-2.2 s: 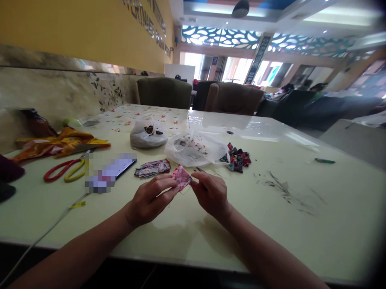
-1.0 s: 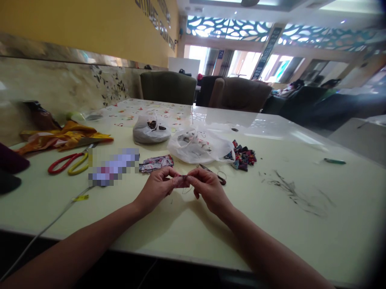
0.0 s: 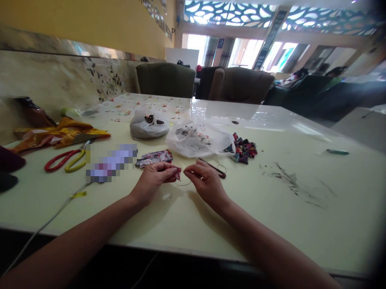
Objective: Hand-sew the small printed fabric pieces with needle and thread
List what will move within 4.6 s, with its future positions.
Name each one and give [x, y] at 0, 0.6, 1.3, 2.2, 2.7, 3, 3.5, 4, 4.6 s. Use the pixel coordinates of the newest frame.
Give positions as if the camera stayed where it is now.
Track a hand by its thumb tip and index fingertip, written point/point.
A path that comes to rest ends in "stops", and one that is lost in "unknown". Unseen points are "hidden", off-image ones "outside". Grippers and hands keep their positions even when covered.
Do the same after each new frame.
small pink printed fabric piece: [175, 174] [175, 174] [177, 175] [177, 177] [180, 181] [180, 182] [176, 180] [159, 167] [160, 164]
left hand: [180, 168]/[179, 169] [179, 167]/[179, 170] [180, 169]/[180, 172] [180, 171]/[180, 175] [183, 174]/[181, 179] [185, 175]/[183, 179] [181, 181]/[182, 187] [169, 162]/[169, 166] [165, 156]/[162, 160]
right hand: [186, 172]/[183, 176] [187, 172]/[183, 176] [187, 174]/[181, 172] [187, 174]/[182, 173] [184, 176]/[184, 179] [183, 175]/[184, 178] [183, 177]/[182, 186] [213, 152]/[213, 155] unknown

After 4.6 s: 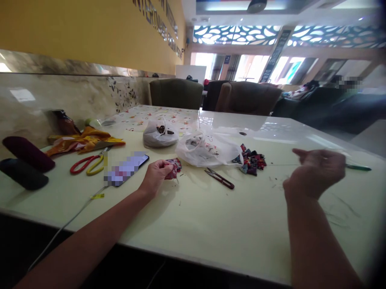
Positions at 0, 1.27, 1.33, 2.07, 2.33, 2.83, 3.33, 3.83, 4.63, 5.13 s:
small pink printed fabric piece: [172, 171] [174, 174] [175, 174] [183, 180] [189, 189] [186, 185] stops
sewing needle with dark thread: hidden [232, 172] [235, 172] [206, 178] [193, 183] stops
left hand: [177, 164]/[173, 168] [179, 167]/[176, 170] [179, 167]/[176, 169] [188, 173]/[186, 175] [194, 181]/[193, 185] [191, 178]/[191, 179] [191, 177]/[191, 178] [190, 178]/[190, 179] [192, 180]/[191, 182] [192, 178]/[189, 177]

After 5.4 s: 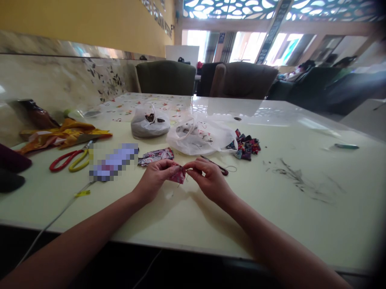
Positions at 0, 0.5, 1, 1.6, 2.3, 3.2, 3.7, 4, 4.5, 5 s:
small pink printed fabric piece: [179, 175] [178, 176] [180, 179] [180, 182] [173, 171] [148, 155] [141, 148] [153, 157] [175, 169] [178, 173]
sewing needle with dark thread: [185, 172] [185, 172] [186, 174] [182, 175] [207, 160] [275, 156] [275, 159] [254, 173] [189, 166] [185, 168]
left hand: [181, 167]/[180, 168] [180, 167]/[182, 169] [183, 170]/[182, 173] [188, 175]/[184, 178] [176, 163]/[173, 167] [157, 150]/[154, 151] [142, 143]/[139, 144] [156, 148]/[153, 149] [177, 163]/[176, 163] [180, 166]/[180, 167]
right hand: [188, 170]/[183, 170] [188, 170]/[181, 168] [186, 172]/[187, 176] [186, 174]/[184, 179] [251, 133]/[254, 135] [308, 144]/[312, 141] [316, 148]/[314, 139] [284, 142]/[283, 139] [191, 164]/[190, 168] [188, 168]/[184, 171]

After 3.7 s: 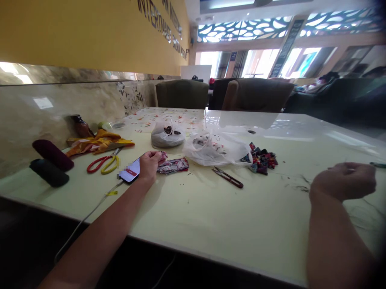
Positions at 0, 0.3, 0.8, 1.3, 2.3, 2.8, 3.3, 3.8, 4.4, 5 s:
small pink printed fabric piece: [162, 157] [173, 165] [192, 177] [195, 181] [196, 182] [196, 182] [194, 184] [196, 186] [195, 183] [197, 187]
sewing needle with dark thread: [296, 175] [272, 188] [205, 175] [201, 177] [202, 179] [202, 180] [202, 180] [201, 180] [200, 186] [201, 186]
left hand: [163, 152]/[160, 153] [175, 157]/[172, 158] [194, 172]/[193, 171] [197, 174]/[196, 175] [197, 175]/[195, 177] [197, 176]/[195, 176] [197, 175]/[197, 177] [199, 178]/[197, 180] [197, 175]/[194, 178] [199, 178]/[197, 181]
right hand: [343, 165]/[340, 155] [304, 158]/[302, 154] [208, 173]/[206, 177] [204, 177]/[200, 179] [202, 179]/[199, 179] [203, 179]/[200, 180] [203, 179]/[200, 179] [202, 179]/[200, 180] [202, 179]/[203, 182] [203, 180]/[203, 184]

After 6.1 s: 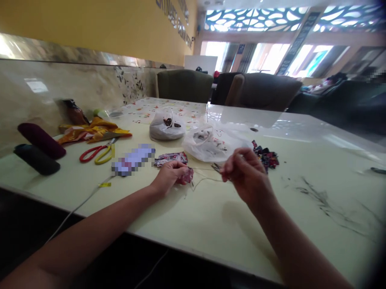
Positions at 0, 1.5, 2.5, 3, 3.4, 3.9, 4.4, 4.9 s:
small pink printed fabric piece: [186, 176] [190, 168] [179, 162] [179, 162] [193, 178] [195, 185] stops
sewing needle with dark thread: [210, 177] [198, 172] [210, 182] [196, 204] [206, 199] stops
left hand: [191, 168]/[188, 170] [189, 162]/[187, 164] [181, 157]/[177, 159] [181, 157]/[178, 159] [196, 171]/[193, 174] [200, 177]/[196, 180] stops
right hand: [235, 156]/[237, 157] [200, 171]/[199, 169] [226, 199]/[239, 204] [208, 232]/[220, 229] [201, 175]/[200, 176] [199, 178]/[200, 180] [200, 176]/[207, 181] [201, 175]/[208, 181]

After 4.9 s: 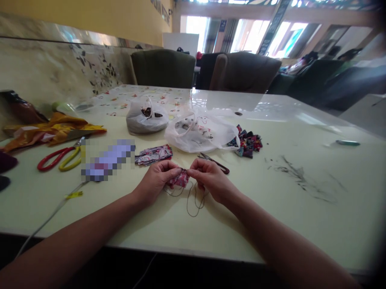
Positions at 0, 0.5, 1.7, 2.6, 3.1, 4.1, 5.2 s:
right hand: [185, 170]/[194, 175] [195, 163]/[195, 167] [190, 172]/[185, 169] [188, 174]/[184, 175] [189, 174]/[184, 175] [188, 174]/[184, 176] [191, 169]/[191, 174]

